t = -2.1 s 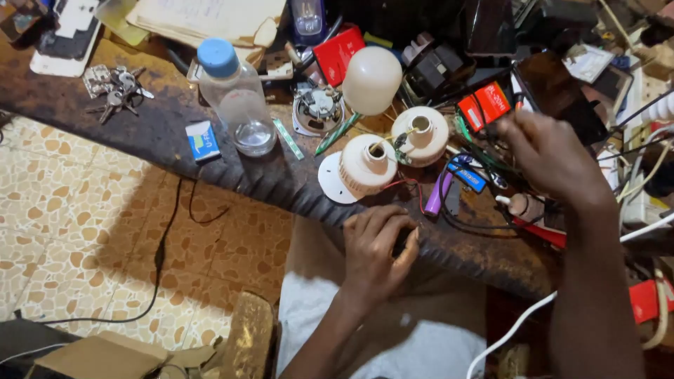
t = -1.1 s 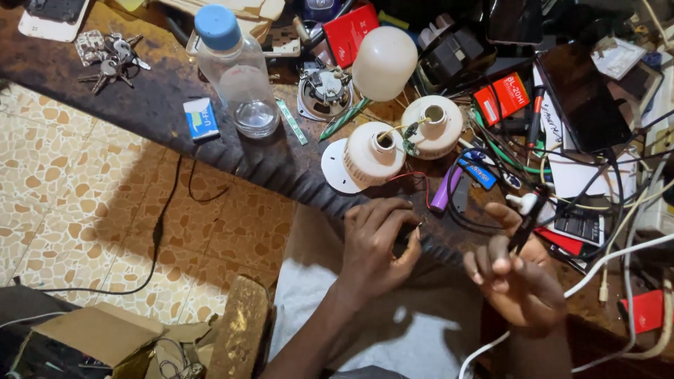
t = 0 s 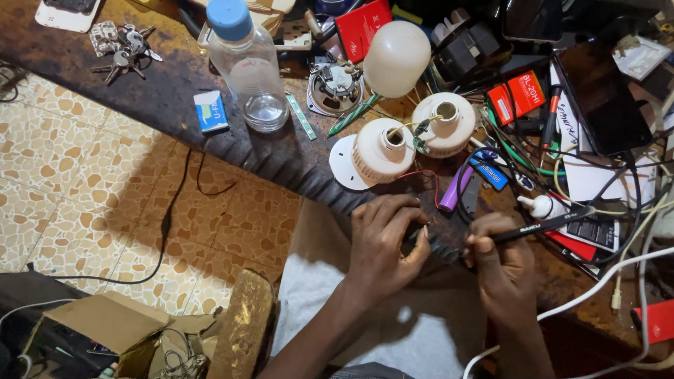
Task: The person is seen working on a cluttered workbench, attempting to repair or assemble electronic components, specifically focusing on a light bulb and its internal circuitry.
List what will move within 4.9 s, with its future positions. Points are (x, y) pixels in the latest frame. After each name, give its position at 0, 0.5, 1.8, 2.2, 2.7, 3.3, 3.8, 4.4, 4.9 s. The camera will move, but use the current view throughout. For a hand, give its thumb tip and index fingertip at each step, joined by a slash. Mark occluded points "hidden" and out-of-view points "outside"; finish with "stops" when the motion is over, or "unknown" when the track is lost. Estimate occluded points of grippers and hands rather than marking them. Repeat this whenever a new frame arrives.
black tweezers: (537, 227) (511, 230) (500, 259) (505, 261) (500, 262) stops
right hand: (481, 236)/(473, 245) (454, 226)/(454, 226) (450, 230)/(459, 226) (450, 230)/(457, 232) (447, 233)/(448, 230) stops

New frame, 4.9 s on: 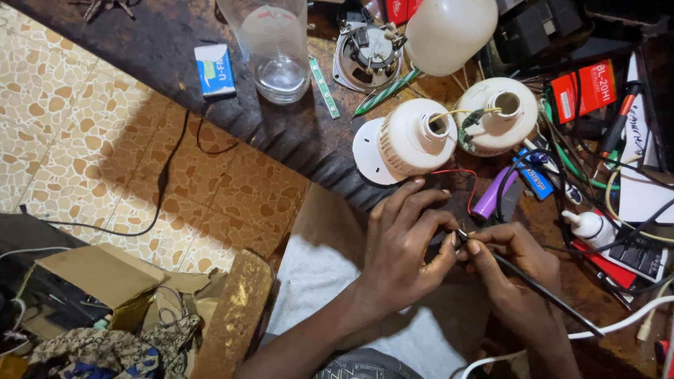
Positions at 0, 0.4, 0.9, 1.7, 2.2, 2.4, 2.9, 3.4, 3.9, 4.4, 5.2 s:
black tweezers: (532, 283) (533, 282) (535, 282) (541, 307) (544, 325) (540, 322) (522, 298) (519, 296) (526, 299) (530, 319) (533, 317)
tiny metal connector: (461, 234) (462, 234) (464, 231) (487, 263) (486, 267) (486, 266) (480, 248) (476, 246) (480, 250) (482, 260) (484, 261)
left hand: (450, 239)/(452, 225) (450, 238)/(452, 224) (452, 238)/(453, 224) (464, 266)/(468, 259) (485, 275)/(475, 282) (486, 272)/(479, 279) (471, 236)/(466, 250) (472, 237)/(471, 254) (477, 236)/(472, 260) (484, 242)/(470, 267) (486, 243)/(475, 266)
right hand: (473, 244)/(475, 240) (475, 242)/(476, 240) (479, 240)/(481, 234) (493, 264)/(490, 259) (490, 275)/(488, 266) (487, 273)/(490, 263) (491, 268)/(500, 256) (486, 265)/(495, 258) (490, 266)/(495, 257) (488, 283)/(502, 264) (479, 278)/(495, 264)

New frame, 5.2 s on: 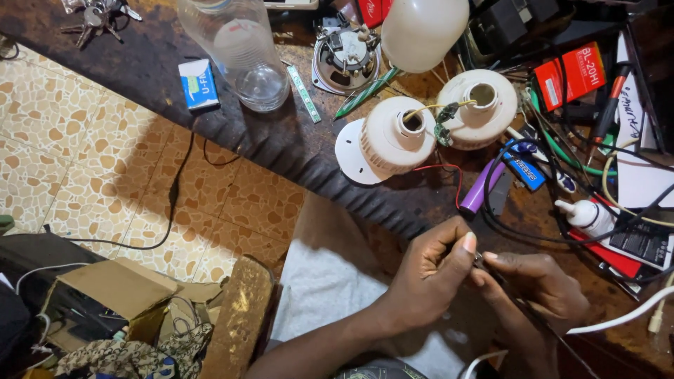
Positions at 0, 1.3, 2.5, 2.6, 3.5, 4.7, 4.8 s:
black tweezers: (532, 314) (537, 315) (535, 316) (535, 316) (539, 317) (542, 328) (541, 327)
tiny metal connector: (477, 258) (479, 260) (477, 265) (477, 264) (482, 264) (485, 274) hidden
left hand: (473, 239)/(465, 263) (474, 243)/(463, 267) (474, 247)/(461, 271) (473, 248)/(464, 272) (480, 247)/(468, 273) (469, 249)/(474, 279) (482, 258)/(477, 273)
right hand: (475, 275)/(490, 260) (480, 277)/(494, 262) (477, 282)/(491, 267) (478, 281)/(490, 266) (480, 280)/(494, 267) (482, 289)/(492, 280) (484, 287)/(490, 272)

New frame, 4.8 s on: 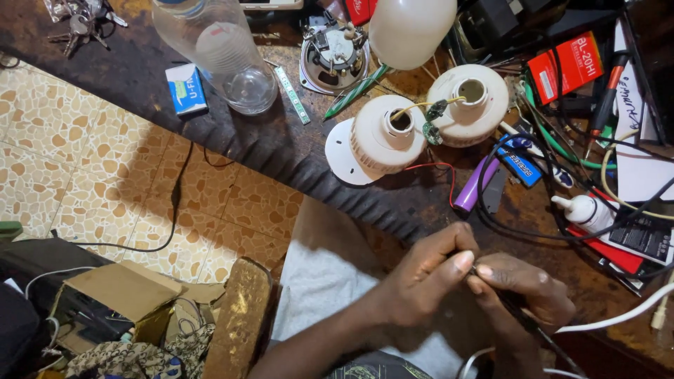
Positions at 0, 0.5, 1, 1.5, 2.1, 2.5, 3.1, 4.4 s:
black tweezers: (532, 325) (530, 320) (569, 249) (652, 282) (607, 319) (553, 333) (494, 278) (513, 292)
tiny metal connector: hidden hidden hidden (547, 275) (505, 244) (483, 229) (467, 225) (473, 233)
left hand: (468, 257)/(466, 272) (415, 219)/(453, 251) (545, 152)/(542, 184) (530, 197)/(525, 219) (537, 264)/(540, 253) (471, 225)/(471, 225) (458, 214)/(469, 221) (467, 220)/(476, 232)
right hand: (475, 285)/(481, 270) (476, 272)/(470, 271) (557, 191)/(560, 193) (654, 208)/(662, 208) (575, 260)/(590, 259) (483, 269)/(485, 276) (469, 247)/(480, 230) (476, 246)/(493, 240)

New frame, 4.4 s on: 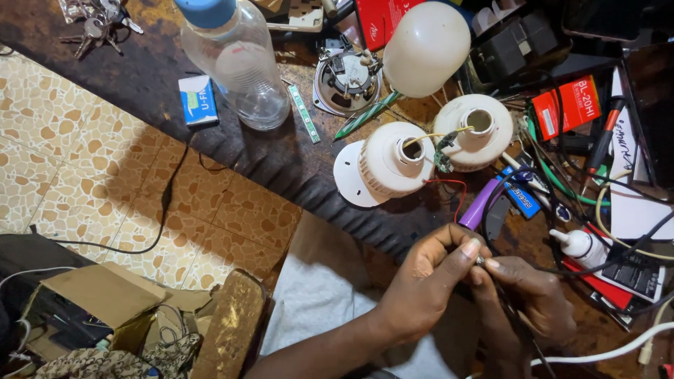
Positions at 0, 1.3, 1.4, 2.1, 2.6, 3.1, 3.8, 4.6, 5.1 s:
black tweezers: (514, 318) (568, 338) (608, 324) (545, 200) stops
tiny metal connector: (480, 259) (473, 263) (475, 266) (472, 262) (485, 270) (481, 318) outside (538, 378) (495, 263)
left hand: (474, 245)/(481, 257) (466, 253)/(470, 257) (468, 255)/(464, 260) (469, 252)/(464, 244) (480, 266)/(460, 254) (475, 301)/(466, 301) outside outside/(541, 370) (458, 261)/(468, 238)
right hand: (480, 271)/(497, 265) (534, 295)/(526, 289) (582, 268)/(556, 270) (542, 202)/(553, 236) (490, 274)/(499, 271) (508, 307)/(511, 306) outside (534, 357)/(547, 350) (494, 262)/(508, 257)

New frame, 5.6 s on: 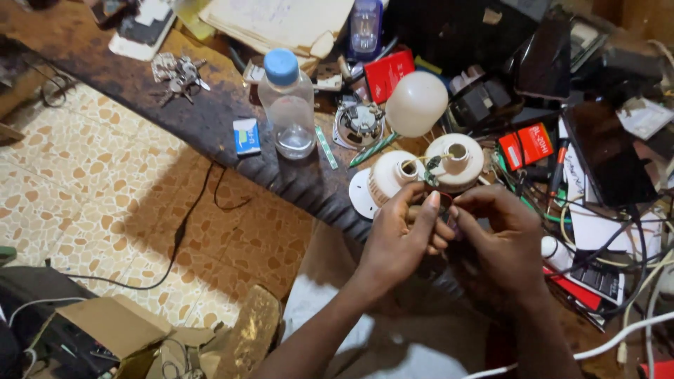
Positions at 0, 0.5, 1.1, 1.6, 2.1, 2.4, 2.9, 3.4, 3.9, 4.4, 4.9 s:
tiny metal connector: (453, 208) (470, 197) (474, 196) (484, 201) (480, 204) (480, 203) (485, 211) (474, 206) stops
white bulb housing with LED plate: (393, 177) (402, 173) (398, 181) (406, 184) (405, 186) (407, 184) (412, 186) (412, 183) (411, 186) stops
small green circuit board with wires: (432, 171) (434, 167) (467, 183) (474, 195) (472, 203) (473, 201) (469, 201) (464, 202) (459, 201) (459, 203) hidden
left hand: (436, 199)/(444, 191) (437, 170)/(427, 158) (456, 180)/(452, 181) (462, 192)/(467, 186) (462, 204)/(472, 188) (467, 197)/(470, 191) (468, 210)/(480, 197) (467, 195)/(461, 196) (469, 195)/(459, 203) stops
right hand: (453, 210)/(458, 196) (468, 200)/(476, 190) (475, 205)/(493, 181) (487, 205)/(515, 192) (483, 205)/(507, 190) (481, 206)/(488, 193) (484, 216)/(487, 215) (474, 217)/(476, 213) (479, 219)/(475, 215) (482, 212)/(478, 219) (481, 216)/(481, 218)

